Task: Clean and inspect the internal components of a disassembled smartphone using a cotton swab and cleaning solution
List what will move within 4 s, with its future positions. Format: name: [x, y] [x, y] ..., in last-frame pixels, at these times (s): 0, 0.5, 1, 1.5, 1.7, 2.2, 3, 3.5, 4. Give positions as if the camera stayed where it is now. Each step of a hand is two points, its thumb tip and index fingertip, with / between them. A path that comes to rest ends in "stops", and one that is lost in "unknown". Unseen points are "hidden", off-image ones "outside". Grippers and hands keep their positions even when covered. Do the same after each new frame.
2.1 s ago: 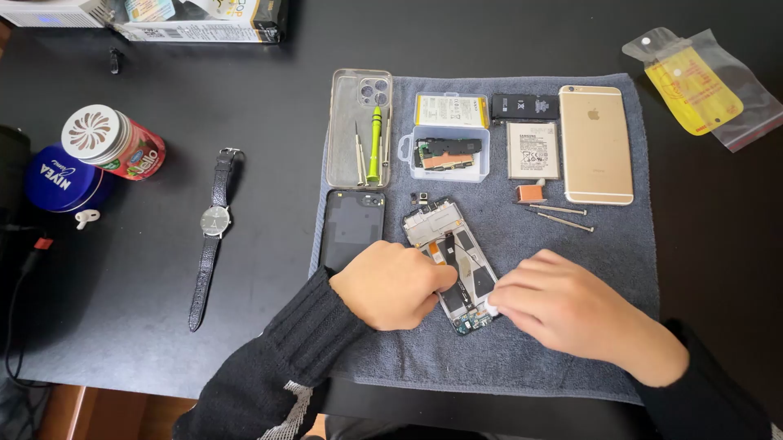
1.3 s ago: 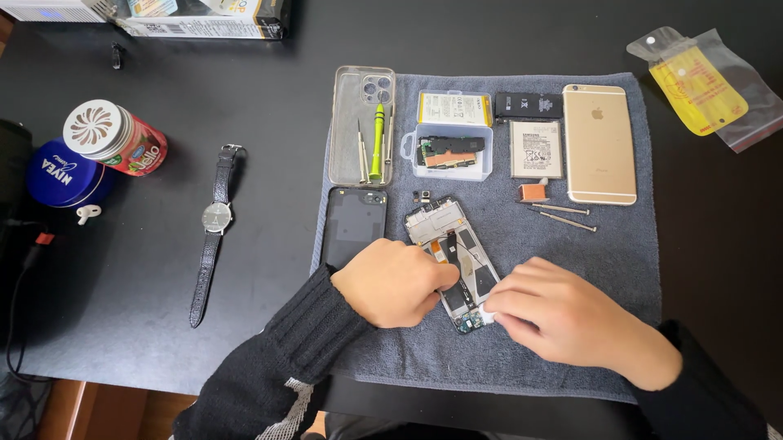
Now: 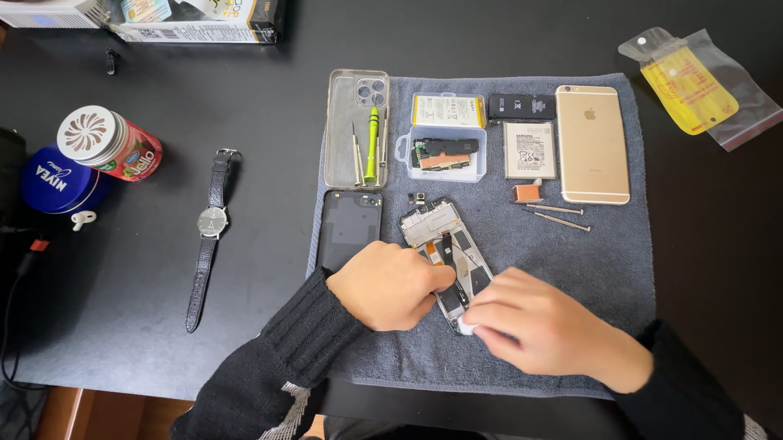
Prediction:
open smartphone chassis: [450, 266] [450, 268] [460, 286] [463, 283] [463, 284] [463, 279] [463, 283] stops
crumpled white cleaning wipe: [466, 324] [569, 252] [600, 219] stops
black plastic speaker cover: [451, 147] [451, 147] [451, 147] [451, 147] [451, 147] [451, 147] [483, 140] [502, 278] [488, 316]
left hand: [426, 292]/[423, 287] [436, 295]/[423, 284] [439, 314]/[429, 299] [446, 282]/[418, 275] [435, 285]/[422, 279] [435, 288]/[420, 275] [436, 277]/[418, 273] [478, 291]/[483, 289] [457, 323]/[470, 314]
right hand: [474, 324]/[466, 323] [578, 262]/[572, 256] [615, 236]/[608, 221] [636, 201]/[632, 201] [572, 228]/[572, 220] [468, 149]/[465, 142] [502, 153]/[495, 154] [517, 280]/[514, 285] [500, 331]/[498, 315]

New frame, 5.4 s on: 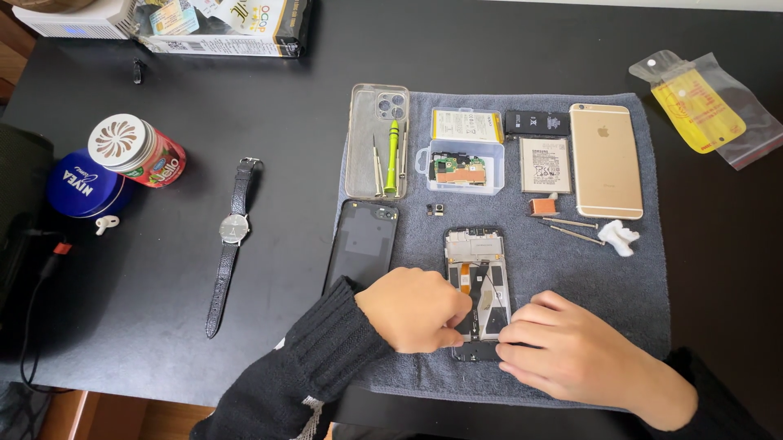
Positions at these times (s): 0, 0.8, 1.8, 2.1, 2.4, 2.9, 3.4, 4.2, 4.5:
left hand: [460, 342]/[442, 326] [460, 339]/[448, 331] [469, 348]/[449, 332] [469, 349]/[449, 330] [468, 348]/[448, 331] [469, 345]/[449, 331] [457, 295]/[425, 295] [456, 297]/[428, 298] [446, 297]/[424, 296]
right hand: [498, 362]/[509, 360] [490, 358]/[519, 368] [507, 357]/[507, 354] [509, 353]/[509, 357] [505, 346]/[512, 358] [506, 350]/[518, 350] [506, 333]/[517, 338] [511, 307]/[524, 312] [514, 301]/[520, 305]

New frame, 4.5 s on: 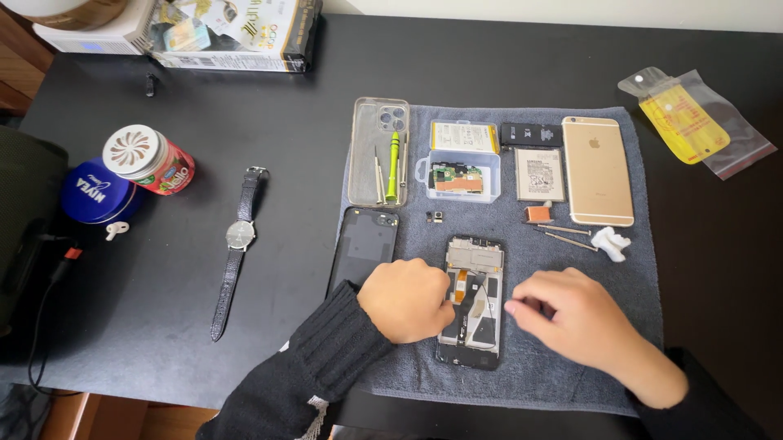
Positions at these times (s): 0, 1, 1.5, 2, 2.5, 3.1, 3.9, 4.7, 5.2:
open smartphone chassis: [471, 302] [466, 301] [466, 303] [470, 304] [470, 304] [472, 302] [488, 349] stops
crumpled white cleaning wipe: [611, 243] [611, 243] [611, 243] [611, 243] [611, 243] [610, 241] [610, 239] [538, 286] [534, 291]
green motherboard with copper shielding: [458, 178] [455, 178] [486, 166] [580, 297] [561, 289] [549, 281] [549, 281] [533, 296] [532, 299]
left hand: [446, 302]/[424, 301] [444, 298]/[427, 300] [439, 300]/[424, 301] [444, 299]/[431, 298] [446, 300]/[425, 300] [443, 298]/[427, 297] [507, 296]/[504, 278] [515, 308]/[514, 279] [522, 307]/[513, 284]
right hand: [512, 306]/[518, 310] [477, 187]/[472, 165] [508, 170]/[515, 170] [617, 315]/[615, 314] [585, 293]/[583, 290] [622, 245]/[623, 237] [615, 245]/[616, 237] [545, 288]/[536, 287] [540, 292]/[531, 290]

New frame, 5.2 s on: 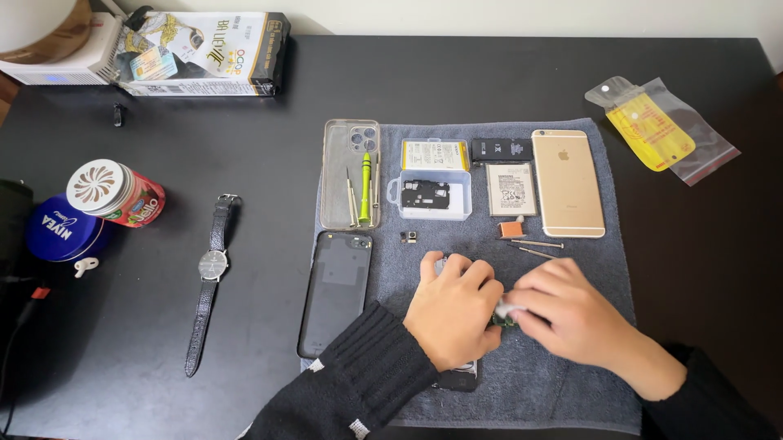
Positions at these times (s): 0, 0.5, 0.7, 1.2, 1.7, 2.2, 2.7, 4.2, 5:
crumpled white cleaning wipe: [507, 309] [506, 312] [506, 313] [520, 310] [518, 328] [514, 310] [504, 317] [539, 317] [537, 322]
green motherboard with copper shielding: [505, 317] [504, 318] [506, 318] [508, 310] [510, 307] [508, 318] [508, 309] [530, 297] [528, 298]
left hand: [497, 324]/[487, 301] [495, 321]/[485, 303] [495, 321]/[485, 303] [495, 322]/[488, 304] [496, 321]/[486, 303] [494, 323]/[491, 302] [495, 328]/[490, 300] [548, 325]/[539, 306] [525, 315]/[544, 306]
right hand: [513, 309]/[504, 307] [510, 312]/[502, 309] [513, 312]/[505, 307] [525, 315]/[521, 311] [519, 327]/[517, 333] [518, 312]/[510, 309] [513, 310]/[506, 310] [540, 316]/[536, 312] [543, 309]/[534, 309]

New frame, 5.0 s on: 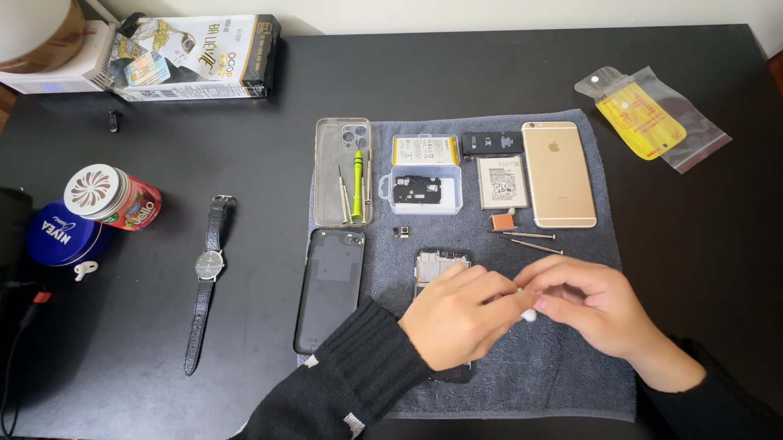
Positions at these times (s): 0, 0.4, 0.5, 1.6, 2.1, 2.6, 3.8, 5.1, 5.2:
crumpled white cleaning wipe: [529, 313] [534, 307] [529, 306] [521, 296] [515, 296] [536, 269] [551, 279] [524, 289] [526, 287]
green motherboard with copper shielding: [520, 290] [519, 290] [505, 309] [509, 308] [510, 307] [521, 299] [522, 297] [513, 305] [514, 304]
left hand: [517, 307]/[534, 297] [526, 322]/[513, 312] [518, 316]/[510, 312] [505, 320]/[494, 304] [502, 313]/[501, 303] [497, 315]/[502, 302] [500, 321]/[509, 282] [502, 324]/[512, 272] [502, 322]/[512, 274]
right hand: [535, 301]/[527, 301] [544, 296]/[531, 293] [549, 298]/[533, 293] [526, 312]/[519, 302] [521, 308]/[524, 308] [544, 283]/[542, 276] [553, 295]/[574, 299] [534, 299]/[533, 301] [537, 298]/[536, 301]

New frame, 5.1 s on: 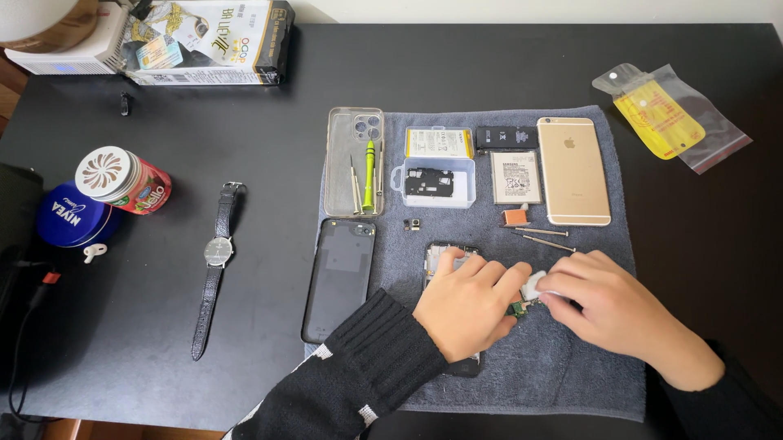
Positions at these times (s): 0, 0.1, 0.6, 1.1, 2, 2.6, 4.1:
crumpled white cleaning wipe: [533, 286] [536, 285] [536, 287] [537, 287] [539, 282] [528, 291] [519, 305]
right hand: [544, 297]/[543, 299] [546, 296]/[546, 299] [543, 299]/[542, 299] [545, 299]/[542, 299] [547, 291]/[547, 295] [533, 301]/[536, 306] [527, 318]/[529, 321]

